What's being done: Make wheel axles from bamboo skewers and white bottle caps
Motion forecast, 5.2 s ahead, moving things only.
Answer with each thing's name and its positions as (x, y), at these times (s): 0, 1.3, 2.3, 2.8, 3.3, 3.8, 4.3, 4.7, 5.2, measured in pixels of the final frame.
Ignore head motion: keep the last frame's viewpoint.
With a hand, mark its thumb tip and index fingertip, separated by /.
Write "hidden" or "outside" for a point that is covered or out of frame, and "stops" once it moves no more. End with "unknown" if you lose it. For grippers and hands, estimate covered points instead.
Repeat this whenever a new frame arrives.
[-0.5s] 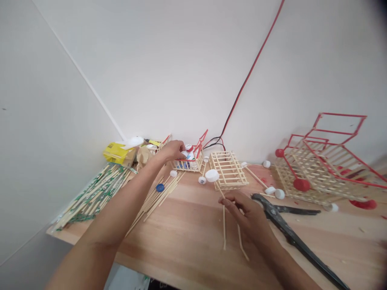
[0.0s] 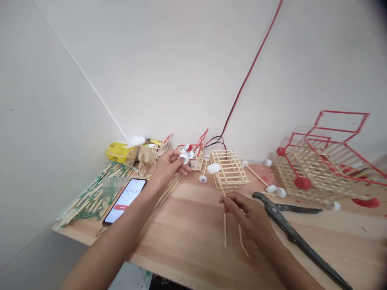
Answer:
bamboo skewer with white cap wheel: (219, 180) (212, 187) (210, 191) (210, 190) (218, 180) stops
white bottle cap: (184, 159) (189, 177) (191, 181) (184, 174) (175, 150) hidden hidden hidden hidden
left hand: (186, 159)/(185, 157) (191, 181)/(195, 169) (195, 187)/(200, 178) (185, 177)/(188, 166) (180, 151)/(181, 146) (178, 149)/(183, 147) (182, 156)/(185, 150) (183, 152)/(184, 149) (187, 153)/(191, 155)
right hand: (226, 199)/(224, 208) (229, 199)/(226, 203) (227, 202)/(224, 206) (228, 200)/(224, 205) (234, 194)/(230, 200) stops

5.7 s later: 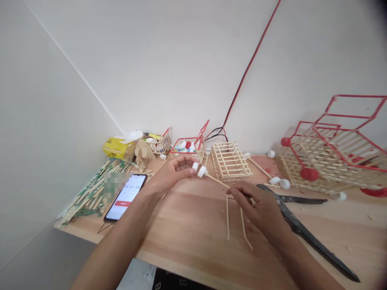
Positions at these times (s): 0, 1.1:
bamboo skewer with white cap wheel: (215, 180) (228, 170)
left hand: (199, 171)/(198, 163) (188, 167)/(193, 163)
right hand: (232, 190)/(229, 195) (239, 183)/(232, 192)

